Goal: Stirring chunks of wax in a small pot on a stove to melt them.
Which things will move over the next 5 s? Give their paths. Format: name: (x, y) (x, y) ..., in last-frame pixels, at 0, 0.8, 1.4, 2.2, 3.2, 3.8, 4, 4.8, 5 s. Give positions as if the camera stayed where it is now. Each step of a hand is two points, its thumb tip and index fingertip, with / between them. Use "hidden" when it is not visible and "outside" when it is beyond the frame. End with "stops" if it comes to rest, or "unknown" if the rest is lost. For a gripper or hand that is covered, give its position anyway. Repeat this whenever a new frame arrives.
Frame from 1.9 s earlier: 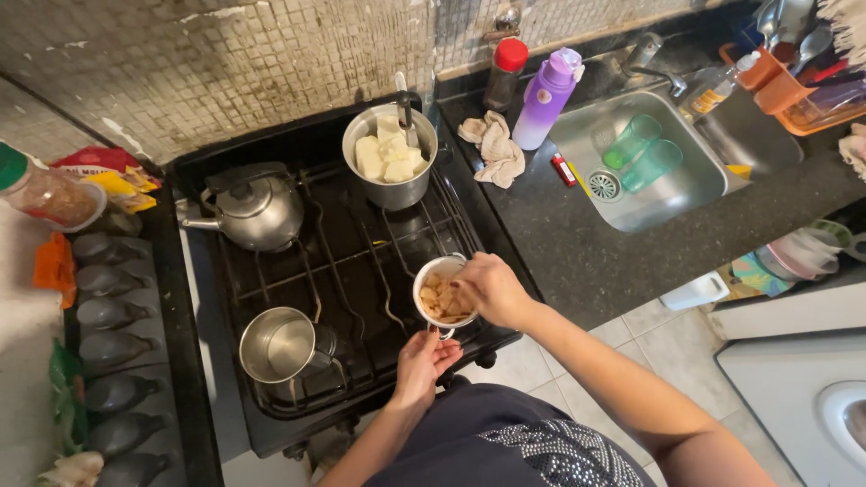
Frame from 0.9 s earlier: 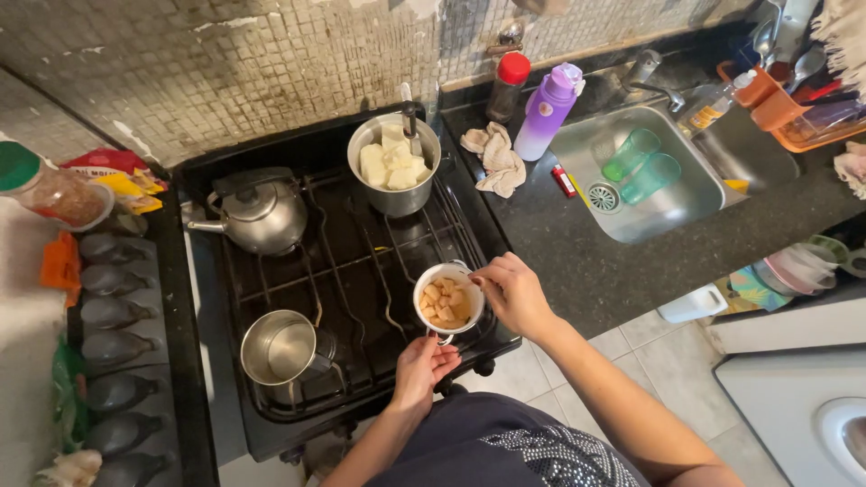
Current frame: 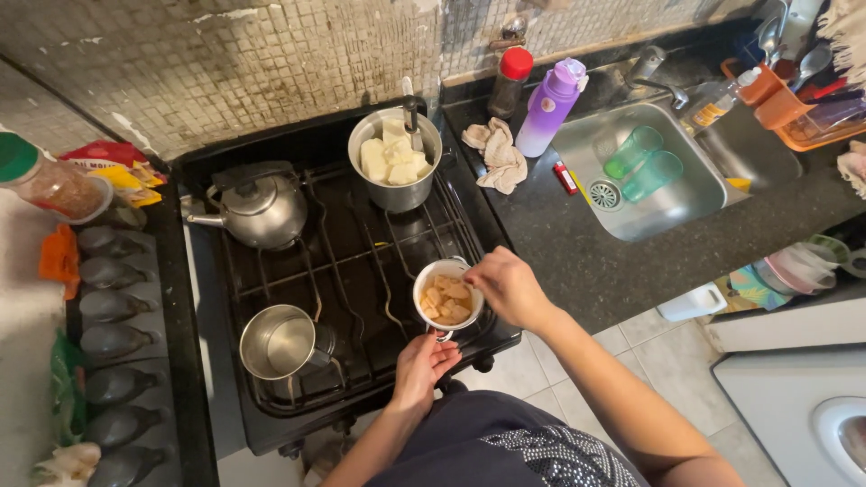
wooden stirring stick: (463, 281) (451, 270) (445, 279) (457, 288) (470, 290) (466, 281) (442, 286) (438, 289) (450, 282)
right hand: (473, 281)/(470, 277) (456, 259)/(452, 261) (452, 274)/(452, 271) (468, 286)/(465, 282) (489, 293)/(482, 286) (480, 281)/(474, 275) (456, 288)/(448, 279) (458, 288)/(451, 283) (470, 282)/(459, 278)

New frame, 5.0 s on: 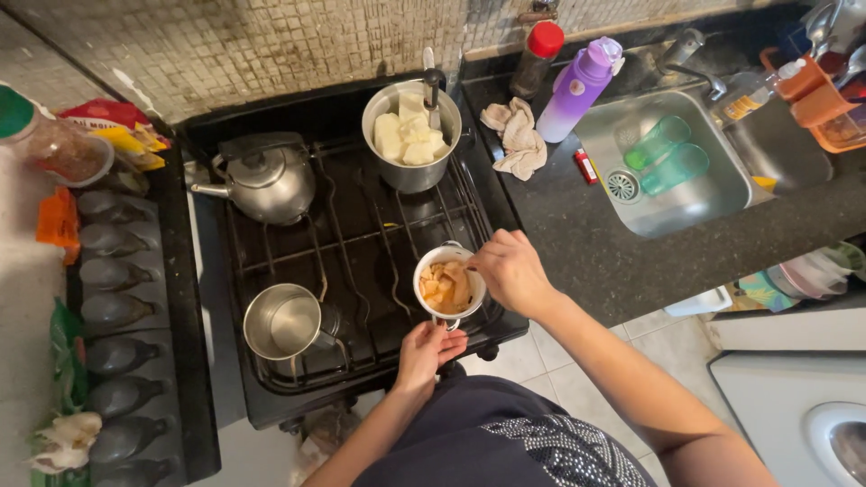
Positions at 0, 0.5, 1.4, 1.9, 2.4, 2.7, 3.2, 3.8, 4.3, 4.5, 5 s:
wooden stirring stick: (463, 269) (466, 288) (465, 268) (451, 297) (444, 269) (444, 296) (440, 284) (452, 280) (462, 278) (462, 270) (460, 281)
right hand: (483, 271)/(472, 266) (478, 289)/(476, 285) (487, 275)/(475, 267) (464, 296)/(460, 290) (464, 275)/(454, 267) (458, 301)/(454, 298) (450, 284)/(444, 279) (460, 280)/(451, 273) (477, 281)/(471, 276) (477, 271)/(472, 266) (472, 283)/(465, 278)

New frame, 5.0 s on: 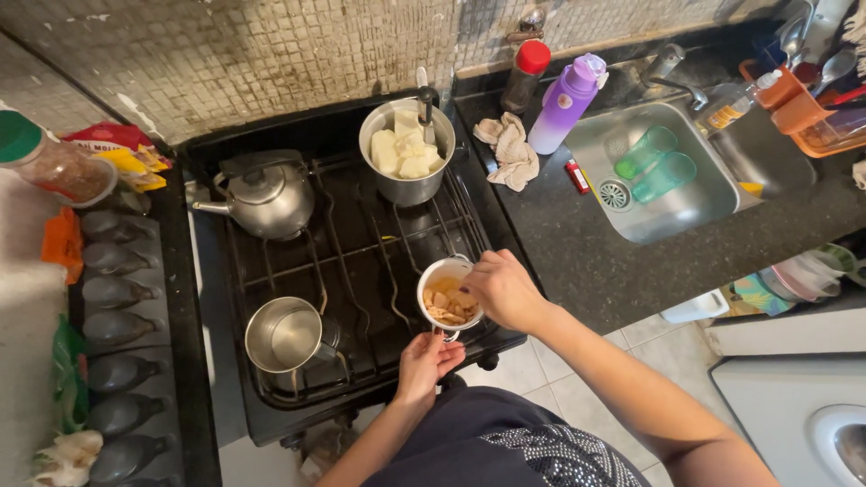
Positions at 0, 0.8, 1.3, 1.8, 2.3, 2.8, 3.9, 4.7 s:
wooden stirring stick: (461, 291) (453, 292) (460, 284) (462, 293) (464, 283) (460, 297) (449, 300) (460, 312)
right hand: (473, 292)/(466, 287) (466, 293)/(457, 286) (471, 289)/(466, 281) (474, 298)/(468, 290) (475, 283)/(470, 281) (471, 299)/(466, 293) (465, 307)/(454, 297) (470, 313)/(467, 309)

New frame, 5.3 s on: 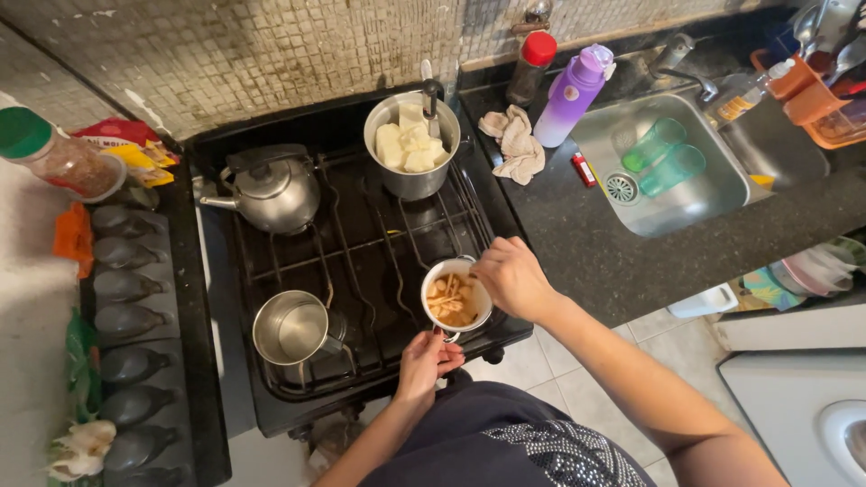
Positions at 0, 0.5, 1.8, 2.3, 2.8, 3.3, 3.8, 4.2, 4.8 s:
wooden stirring stick: (468, 276) (453, 278) (443, 297) (471, 313) (471, 289) (462, 289) (460, 275) (471, 300) (461, 283)
right hand: (480, 279)/(476, 273) (469, 284)/(460, 274) (457, 309)/(450, 300) (488, 316)/(486, 311) (490, 292)/(481, 285) (470, 284)/(454, 275) (477, 282)/(468, 272) (482, 303)/(475, 295) (475, 290)/(468, 280)

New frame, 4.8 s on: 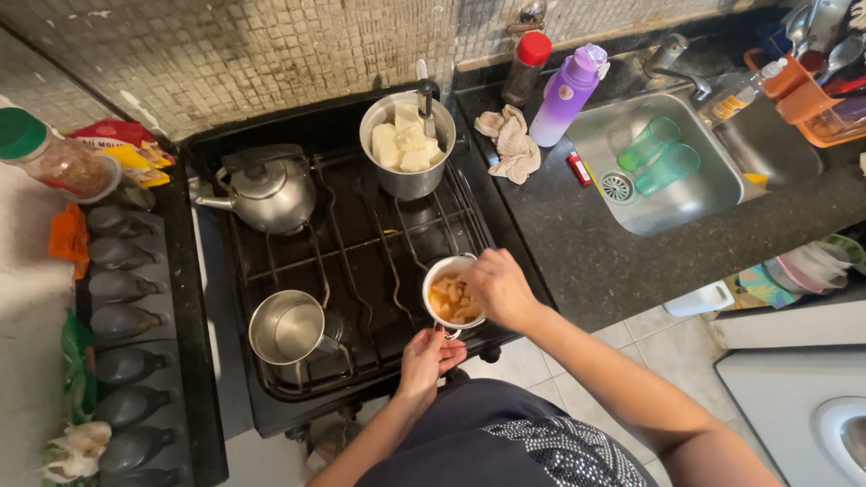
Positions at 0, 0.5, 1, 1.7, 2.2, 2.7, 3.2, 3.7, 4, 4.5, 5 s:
wooden stirring stick: (457, 281) (460, 290) (465, 289) (455, 298) (458, 291) (466, 272) (453, 305) (466, 285) (462, 299) (460, 277) (470, 280)
right hand: (471, 288)/(465, 278) (473, 295)/(468, 290) (479, 288)/(473, 284) (473, 306)/(461, 296) (472, 292)/(466, 286) (477, 271)/(471, 267) (465, 304)/(461, 301) (482, 291)/(476, 287) (471, 299)/(473, 301) (472, 276)/(467, 270) (482, 287)/(474, 280)

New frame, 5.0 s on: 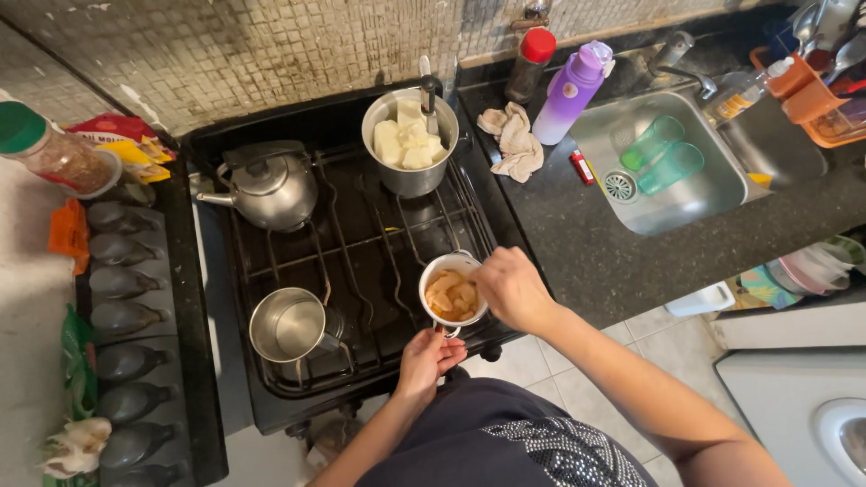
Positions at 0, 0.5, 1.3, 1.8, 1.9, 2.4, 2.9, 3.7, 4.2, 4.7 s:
wooden stirring stick: (470, 280) (461, 276) (452, 284) (452, 297) (468, 298) (468, 284) (468, 281) (474, 272) (485, 296) (472, 311)
right hand: (482, 286)/(474, 279) (473, 282)/(465, 271) (465, 289)/(456, 281) (464, 303)/(458, 299) (480, 302)/(476, 299) (478, 286)/(471, 280) (487, 279)/(480, 275) (490, 278)/(485, 273) (498, 297)/(495, 293) (485, 311)/(482, 307)

